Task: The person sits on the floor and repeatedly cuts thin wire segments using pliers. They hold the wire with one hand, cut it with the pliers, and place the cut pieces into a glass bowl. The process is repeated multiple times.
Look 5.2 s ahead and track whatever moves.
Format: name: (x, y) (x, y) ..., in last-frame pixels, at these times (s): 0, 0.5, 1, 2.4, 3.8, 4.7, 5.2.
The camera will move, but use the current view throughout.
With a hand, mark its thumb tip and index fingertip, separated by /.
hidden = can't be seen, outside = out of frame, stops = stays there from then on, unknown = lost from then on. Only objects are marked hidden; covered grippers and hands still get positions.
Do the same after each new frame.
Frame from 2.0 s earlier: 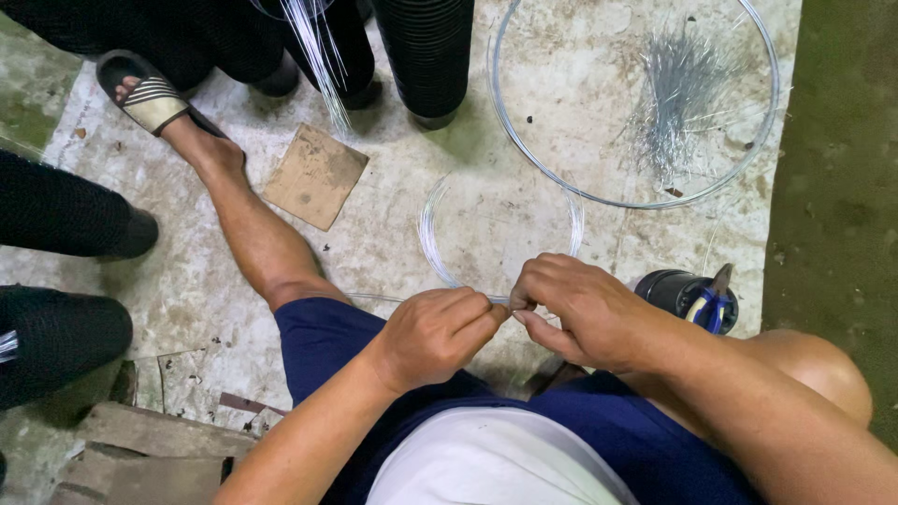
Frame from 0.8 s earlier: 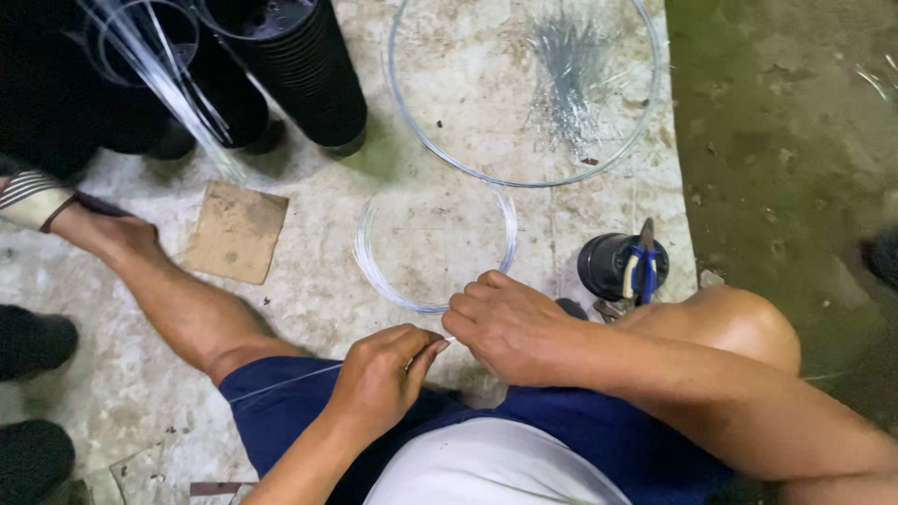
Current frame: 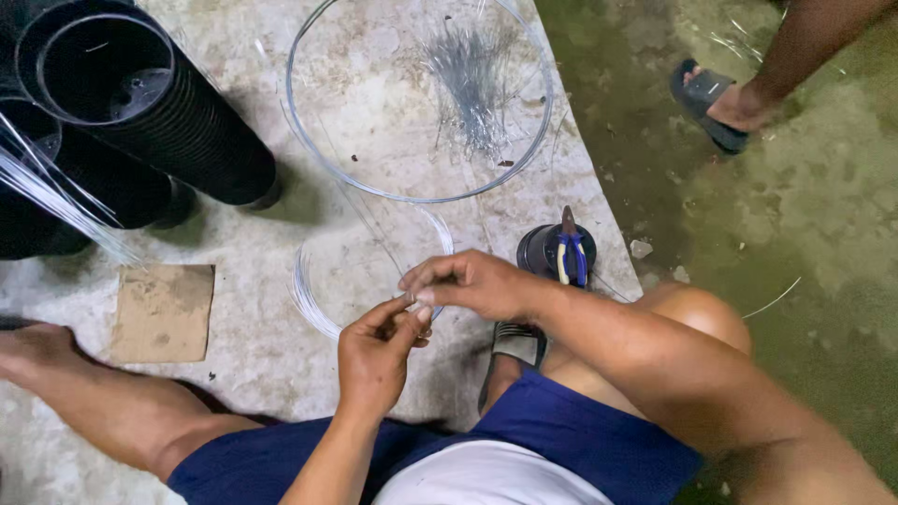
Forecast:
blue and cream handled pliers: (570, 248) (571, 253) (571, 218) (389, 343) (392, 349) (397, 341) (390, 339)
thin silver wire strand: (386, 252) (380, 211) (387, 180) (320, 207) (346, 213) (337, 218) (320, 233)
left hand: (425, 313)/(421, 298) (389, 308)/(386, 291) (375, 329)/(370, 313) (321, 356)/(317, 351) (338, 349)/(350, 352) (326, 344)/(347, 347) (324, 346)/(302, 336)
right hand: (424, 300)/(417, 303) (537, 231)/(577, 202) (557, 248)/(583, 226) (403, 367)/(398, 350) (403, 370)/(390, 345) (407, 360)/(401, 341) (401, 359)/(401, 340)

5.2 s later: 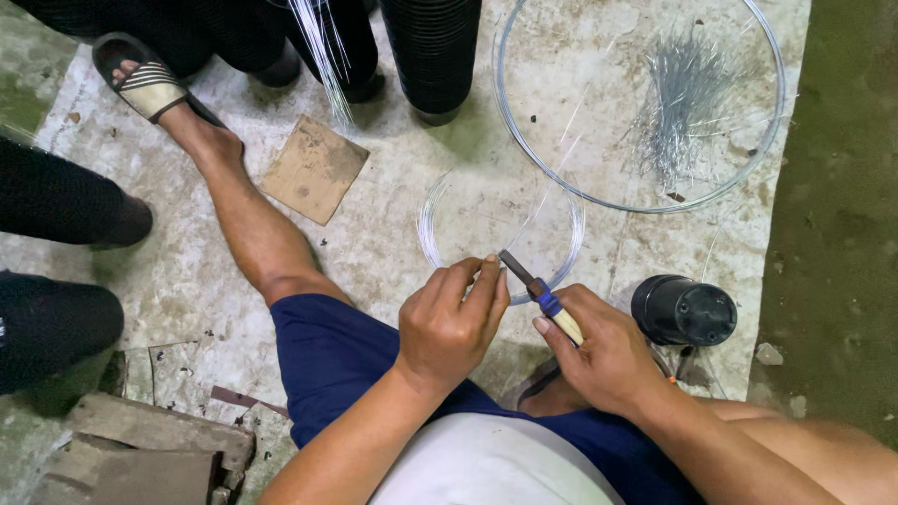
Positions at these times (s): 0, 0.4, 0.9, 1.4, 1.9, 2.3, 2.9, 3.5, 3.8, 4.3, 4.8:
blue and cream handled pliers: (547, 302) (546, 305) (545, 307) (545, 307) (548, 307) (548, 306) (612, 238) (709, 280) (678, 234) (557, 293) (550, 295)
thin silver wire strand: (561, 175) (569, 179) (567, 182) (570, 181) (570, 181) (577, 169) (605, 156) (630, 169) (619, 168) (595, 167) (594, 164)
left hand: (501, 276)/(492, 257) (495, 278)/(491, 259) (497, 275)/(492, 262) (495, 271)/(493, 257) (500, 270)/(500, 258) (498, 272)/(500, 260) (493, 261)/(511, 262) (508, 284)/(521, 289) (508, 281)/(522, 288) (496, 273)/(515, 286) (497, 274)/(514, 287)
right hand: (540, 324)/(546, 308) (538, 333)/(537, 320) (538, 333)/(538, 320) (535, 335)/(530, 320) (537, 335)/(536, 325) (537, 329)/(535, 307) (612, 259)/(631, 252) (698, 286)/(743, 291) (670, 249)/(700, 245) (551, 315)/(544, 295) (544, 316)/(542, 290)

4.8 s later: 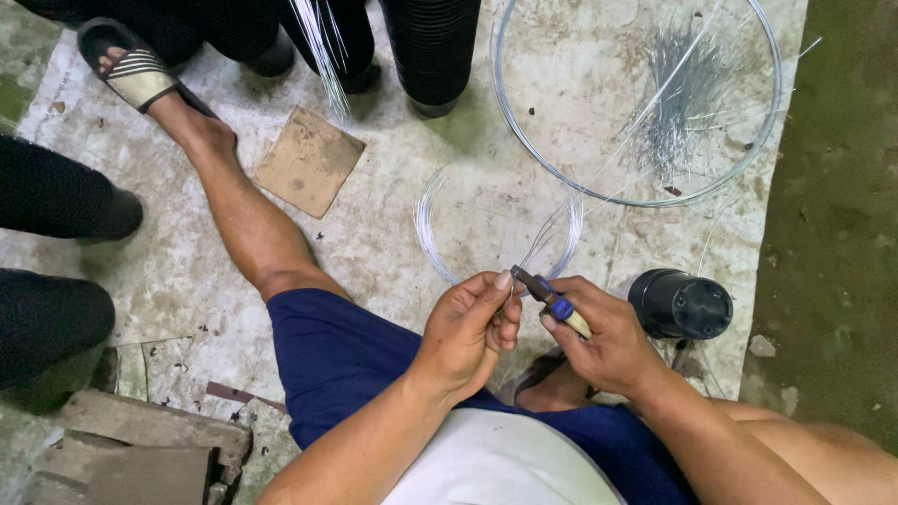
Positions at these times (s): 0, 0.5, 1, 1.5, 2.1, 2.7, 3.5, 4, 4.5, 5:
blue and cream handled pliers: (558, 304) (565, 309) (560, 304) (694, 240) (713, 283) (725, 300) stops
thin silver wire strand: (600, 168) (594, 173) (569, 177) (585, 187) (555, 193) (563, 189) (595, 191) (574, 212) (576, 201) (553, 215)
left hand: (501, 279)/(518, 292) (514, 292)/(523, 292) (507, 289)/(509, 286) (510, 291)/(518, 279) (505, 300)/(515, 300) (507, 306)/(515, 306) (493, 303)/(510, 312) (496, 302)/(504, 304) stops
right hand: (548, 321)/(546, 295) (554, 324)/(552, 304) (553, 324)/(553, 302) (686, 249)/(725, 251) (687, 295)/(735, 299) (513, 292)/(504, 293) (507, 290)/(505, 299) (511, 273)/(509, 290) (512, 265)/(503, 274) (518, 262)/(511, 270)

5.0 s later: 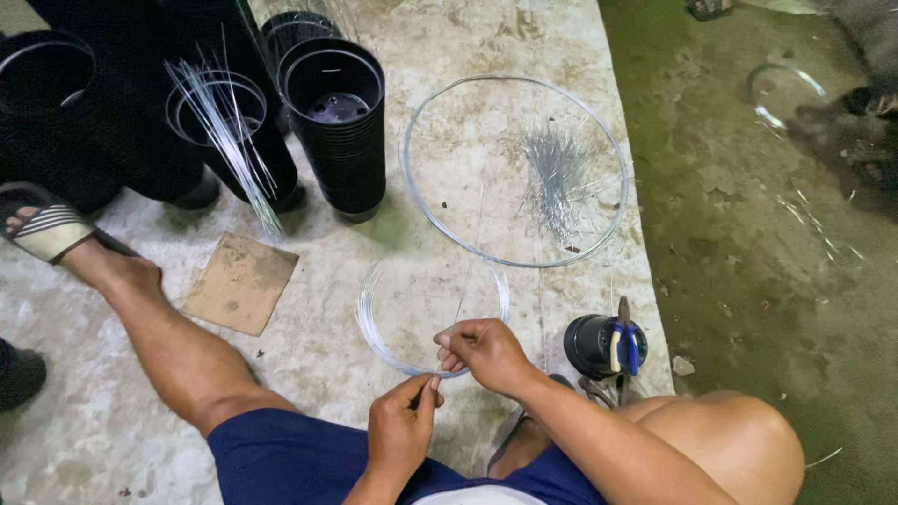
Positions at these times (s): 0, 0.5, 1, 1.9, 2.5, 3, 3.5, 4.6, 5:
thin silver wire strand: (463, 292) (447, 280) (463, 247) hidden hidden hidden hidden hidden hidden
thin silver wire strand: hidden hidden hidden hidden (438, 365) (463, 327) (436, 308) (409, 355) (464, 409)
left hand: (435, 383)/(437, 381) (431, 391)/(423, 381) (428, 399)/(425, 393) (441, 369)/(435, 350) (452, 369)/(452, 372) (466, 325)/(468, 319) (537, 313)/(545, 299) (308, 290)/(318, 269) (357, 278)/(365, 254)
right hand: (444, 339)/(440, 348) (446, 342)/(448, 352) (469, 315)/(468, 321) (566, 301)/(560, 272) (593, 291)/(582, 258) (581, 281)/(573, 259) (604, 214)/(593, 208) (527, 240)/(507, 225) (477, 315)/(460, 314)

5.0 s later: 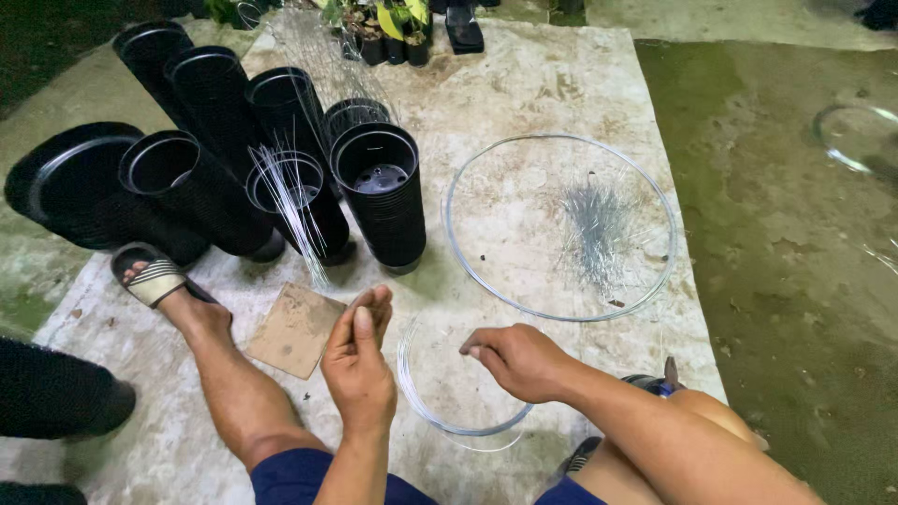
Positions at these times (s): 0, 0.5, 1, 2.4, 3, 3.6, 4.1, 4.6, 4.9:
thin silver wire strand: (456, 443) (435, 377) (458, 321) (423, 377) (444, 375) (445, 369) (425, 308) (411, 331) (447, 347)
left hand: (362, 313)/(372, 292) (422, 320)/(430, 310) (446, 330)/(456, 323) (366, 335)/(385, 328) (255, 410)/(278, 399) (249, 416)/(271, 406) (340, 370)/(305, 354) (473, 357)/(469, 342) (471, 360)/(474, 355)
right hand: (477, 352)/(462, 351) (470, 358)/(460, 335) (468, 333)/(458, 289) (444, 383)/(444, 379) (513, 366)/(513, 357) (519, 362)/(525, 354) (510, 327)/(512, 328) (482, 355)/(486, 353) (483, 364)/(484, 365)

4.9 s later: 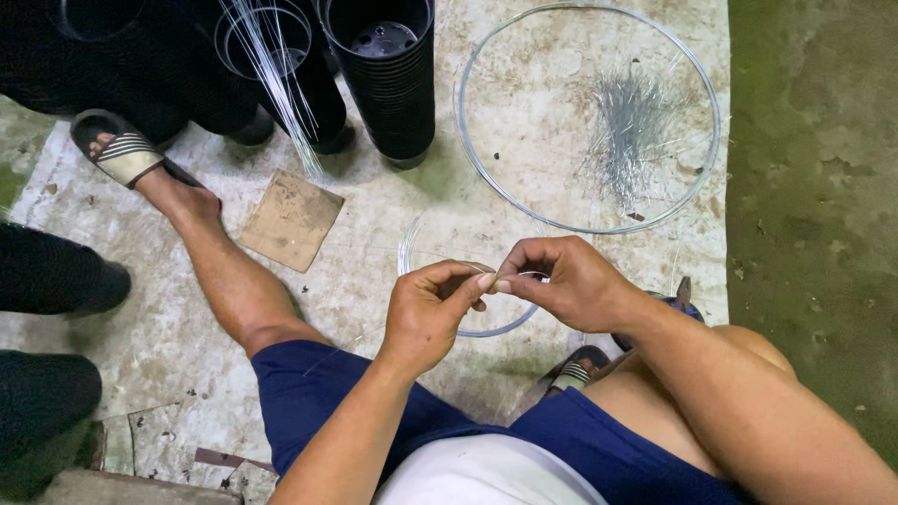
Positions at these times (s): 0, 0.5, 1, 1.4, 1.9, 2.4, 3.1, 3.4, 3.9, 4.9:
thin silver wire strand: (463, 265) (434, 259) (444, 263) (446, 241) (440, 271) (442, 259) (423, 260) (430, 248) (466, 267) (516, 281)
left hand: (488, 282)/(492, 277) (483, 283)/(487, 279) (484, 288)/(484, 284) (482, 290)/(478, 307) (472, 304)/(468, 312) (476, 313)/(473, 324) (475, 306)/(471, 309) (478, 310)/(476, 308) (482, 317)/(482, 338) (493, 305)/(497, 306)
right hand: (500, 287)/(501, 288) (504, 286)/(502, 289) (499, 288)/(497, 289) (495, 300)/(499, 291) (498, 303)/(486, 302) (497, 315)/(492, 313) (499, 305)/(495, 304) (496, 307)/(495, 311) (495, 335)/(495, 326) (537, 247)/(539, 260)

